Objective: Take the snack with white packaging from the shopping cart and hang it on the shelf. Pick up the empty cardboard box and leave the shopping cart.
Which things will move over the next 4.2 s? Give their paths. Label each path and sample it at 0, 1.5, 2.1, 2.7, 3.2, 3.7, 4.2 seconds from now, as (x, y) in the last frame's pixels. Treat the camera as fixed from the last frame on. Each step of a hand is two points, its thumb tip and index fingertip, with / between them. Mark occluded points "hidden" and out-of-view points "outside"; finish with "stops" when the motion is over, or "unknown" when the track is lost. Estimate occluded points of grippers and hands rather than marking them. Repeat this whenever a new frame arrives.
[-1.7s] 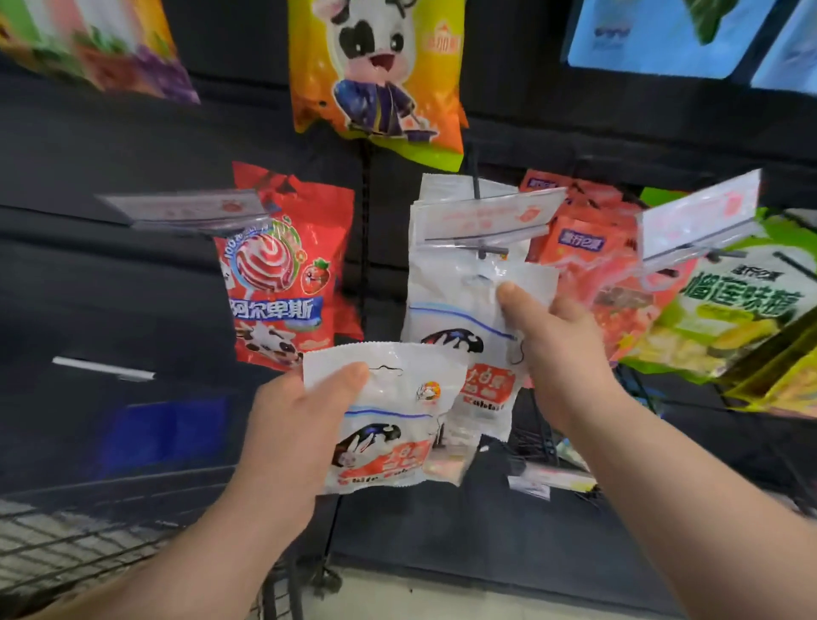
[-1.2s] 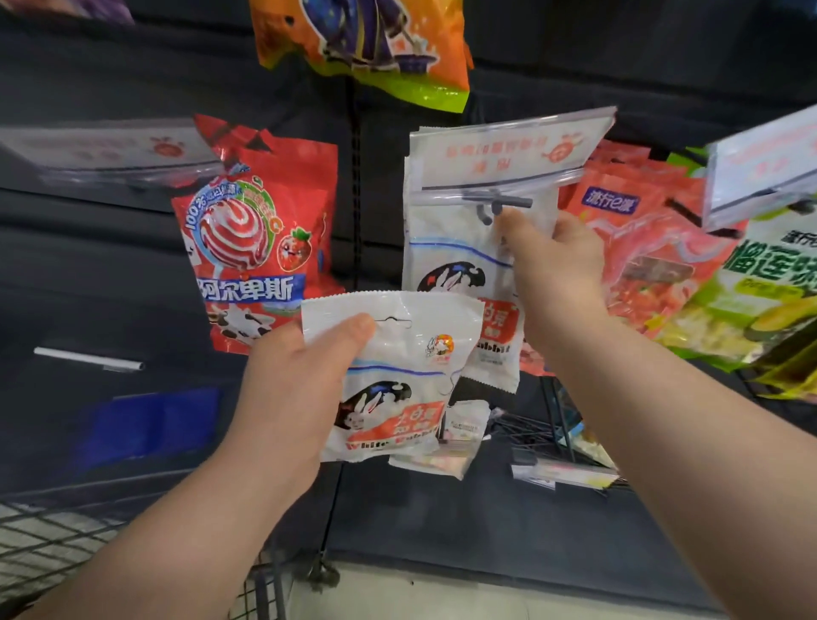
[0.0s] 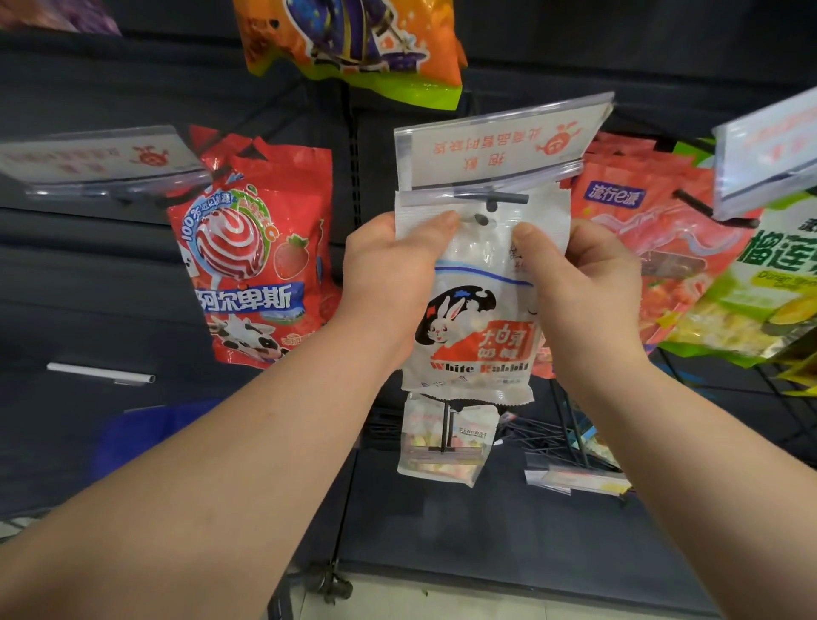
white White Rabbit candy bag: (475, 300) (464, 279) stops
left hand: (452, 211)/(454, 210) (378, 342)/(353, 283) outside/(161, 508) unknown
right hand: (515, 223)/(514, 254) (522, 355)/(540, 294) outside/(454, 530) unknown

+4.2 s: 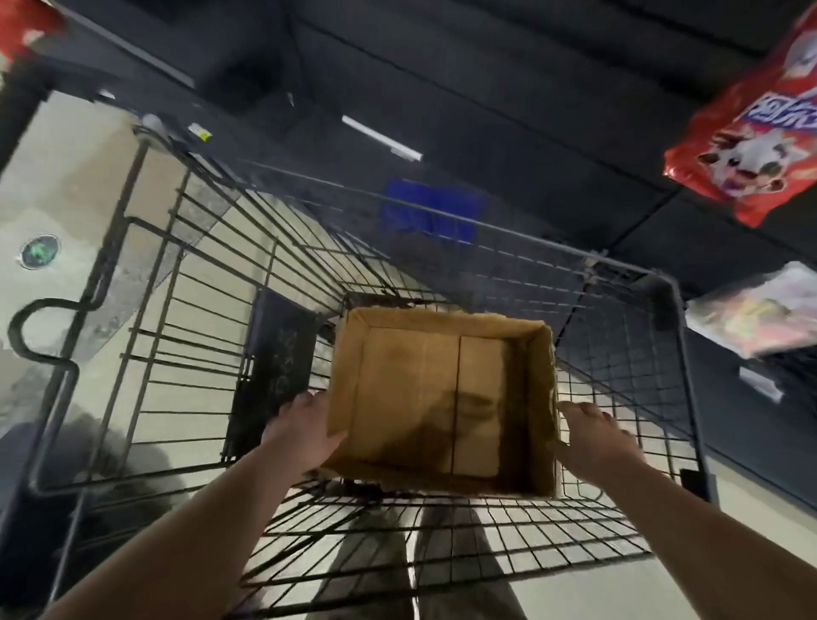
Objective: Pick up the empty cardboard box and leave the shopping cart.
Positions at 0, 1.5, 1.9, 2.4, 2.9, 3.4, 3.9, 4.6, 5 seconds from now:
empty cardboard box: (442, 403) (443, 400) (461, 396) (591, 447) outside outside outside outside outside
left hand: (348, 429)/(326, 388) (335, 384)/(310, 369) (330, 357)/(303, 329) (444, 344)/(432, 299) outside/(813, 429) outside outside outside outside
right hand: (545, 437)/(557, 400) (553, 407)/(580, 389) (613, 412)/(656, 395) outside outside unknown

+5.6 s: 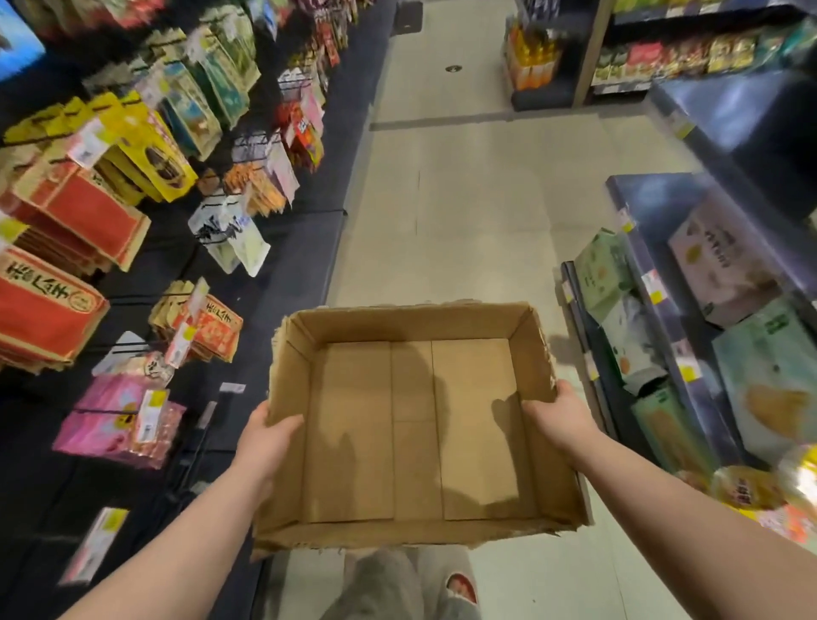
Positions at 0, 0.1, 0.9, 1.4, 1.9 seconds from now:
empty cardboard box: (416, 428) (423, 408) (443, 313) (449, 345) (442, 364)
left hand: (298, 408)/(276, 395) (312, 387)/(293, 375) (379, 307)/(361, 307) (397, 348)/(387, 343) (398, 367)/(388, 362)
right hand: (521, 398)/(543, 384) (526, 381)/(547, 369) (506, 307)/(526, 302) (503, 347)/(513, 345) (488, 367)/(495, 365)

